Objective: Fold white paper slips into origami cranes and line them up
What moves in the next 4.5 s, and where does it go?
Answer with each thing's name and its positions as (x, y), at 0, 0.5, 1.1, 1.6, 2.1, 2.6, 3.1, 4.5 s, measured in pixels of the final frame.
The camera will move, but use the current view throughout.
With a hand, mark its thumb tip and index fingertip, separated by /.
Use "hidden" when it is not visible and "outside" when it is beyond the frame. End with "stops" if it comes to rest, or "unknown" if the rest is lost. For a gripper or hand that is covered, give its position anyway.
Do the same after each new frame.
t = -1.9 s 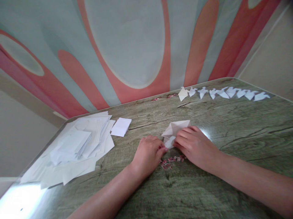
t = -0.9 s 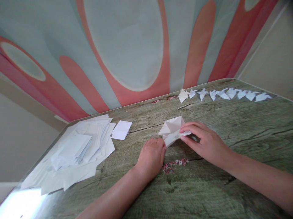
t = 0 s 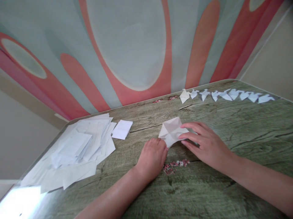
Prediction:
partly folded white paper crane: (173, 131) (170, 128) (171, 128) (167, 135) (172, 153) (173, 162) (175, 161) (190, 185)
left hand: (167, 148)/(165, 152) (167, 146)/(168, 151) (177, 152)/(180, 156) (161, 143)/(160, 130) (162, 148)/(170, 140) (167, 151)/(172, 145) (167, 148)/(173, 146) (173, 147)/(166, 162)
right hand: (186, 140)/(180, 140) (180, 140)/(181, 132) (176, 144)/(178, 152) (187, 140)/(184, 139) (185, 143)/(181, 142) (180, 147)/(177, 145) (180, 146)/(176, 144) (183, 152)/(173, 149)

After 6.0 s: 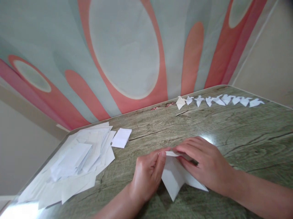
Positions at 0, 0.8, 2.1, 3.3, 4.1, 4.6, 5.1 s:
partly folded white paper crane: (175, 173) (167, 147) (175, 147) (176, 155) (178, 150) (180, 161) (177, 156)
left hand: (164, 155)/(170, 150) (151, 146)/(155, 143) (168, 159)/(170, 149) (166, 147)/(167, 152) (172, 154)/(170, 151) (171, 159)/(174, 159) (168, 156)/(170, 156)
right hand: (180, 155)/(175, 153) (182, 149)/(178, 141) (180, 156)/(176, 156) (188, 155)/(180, 148) (182, 152)/(175, 148) (180, 153)/(175, 148) (178, 153)/(178, 158)

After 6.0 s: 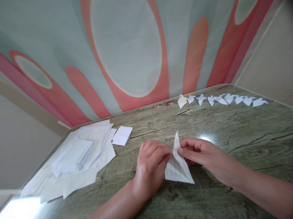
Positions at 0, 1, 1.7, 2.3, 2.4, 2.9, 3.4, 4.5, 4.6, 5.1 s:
partly folded white paper crane: (177, 164) (181, 163) (182, 164) (181, 164) (182, 165) (186, 171) (172, 152) (171, 152) (172, 152) (177, 158)
left hand: (170, 154)/(173, 156) (168, 156)/(178, 159) (170, 150)/(168, 153) (173, 152)/(168, 155) (174, 153)/(169, 148) (176, 155)/(174, 159) (168, 149)/(160, 146) (166, 152)/(166, 152) (166, 154)/(167, 153) (173, 156)/(164, 135)
right hand: (177, 151)/(179, 157) (182, 141)/(180, 136) (184, 138)/(177, 146) (178, 147)/(180, 152) (178, 147)/(178, 152) (179, 145)/(178, 148) (175, 157)/(170, 153) (177, 157)/(174, 150) (176, 156)/(175, 155) (179, 148)/(176, 147)

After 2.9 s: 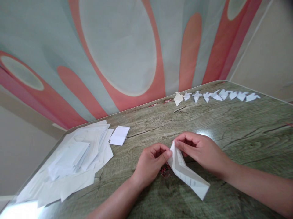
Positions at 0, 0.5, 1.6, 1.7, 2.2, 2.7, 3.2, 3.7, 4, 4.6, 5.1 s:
partly folded white paper crane: (182, 168) (169, 150) (167, 150) (168, 150) (173, 155) (175, 161) (175, 160) (168, 154) (169, 158) (171, 156) (170, 160)
left hand: (173, 152)/(171, 156) (165, 147)/(157, 144) (162, 150)/(163, 150) (163, 152)/(164, 151) (170, 154)/(160, 133) (168, 155)/(169, 144) (167, 152)/(166, 147) (154, 144)/(159, 142) (155, 146)/(160, 142) (163, 155)/(169, 147) (164, 159)/(166, 154)
right hand: (175, 142)/(174, 146) (171, 155)/(166, 151) (173, 155)/(171, 148) (172, 153)/(171, 152) (175, 145)/(172, 145) (172, 150)/(173, 157) (174, 149)/(173, 152) (176, 153)/(169, 148) (175, 150)/(168, 150) (176, 151)/(169, 149) (178, 155)/(169, 153)

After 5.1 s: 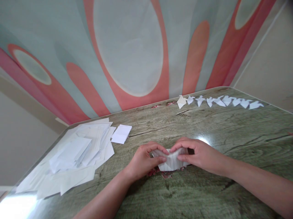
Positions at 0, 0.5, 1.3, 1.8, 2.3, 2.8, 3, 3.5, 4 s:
partly folded white paper crane: (171, 161) (173, 158) (171, 155) (172, 152) (172, 151) (174, 152) (175, 154) (180, 162) (169, 150)
left hand: (166, 159)/(168, 155) (165, 156)/(168, 155) (170, 160)/(174, 158) (168, 154)/(170, 156) (167, 153)/(169, 154) (169, 154)/(169, 155) (170, 155)/(169, 158) (172, 157)/(172, 158) (164, 148)/(163, 151)
right hand: (179, 157)/(171, 153) (176, 154)/(172, 153) (176, 157)/(180, 162) (176, 155)/(177, 157) (177, 151)/(177, 151) (177, 148)/(177, 150) (179, 148)/(181, 152) (177, 152)/(177, 153) (177, 150)/(177, 154)

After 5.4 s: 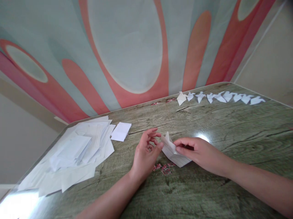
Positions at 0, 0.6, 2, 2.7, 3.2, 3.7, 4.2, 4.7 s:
partly folded white paper crane: (174, 153) (174, 155) (172, 155) (173, 156) (171, 152) (169, 151) (175, 152) (179, 160)
left hand: (162, 143)/(158, 130) (164, 148)/(169, 148) (166, 151)/(169, 148) (165, 150)/(168, 151) (163, 148)/(168, 146) (162, 147)/(167, 145) (168, 152)/(171, 153) (168, 151)/(170, 152)
right hand: (177, 149)/(171, 152) (177, 149)/(177, 148) (175, 154)/(172, 150) (176, 155)/(172, 154) (176, 152)/(173, 153) (176, 150)/(174, 152) (177, 149)/(177, 151) (178, 139)/(176, 142)

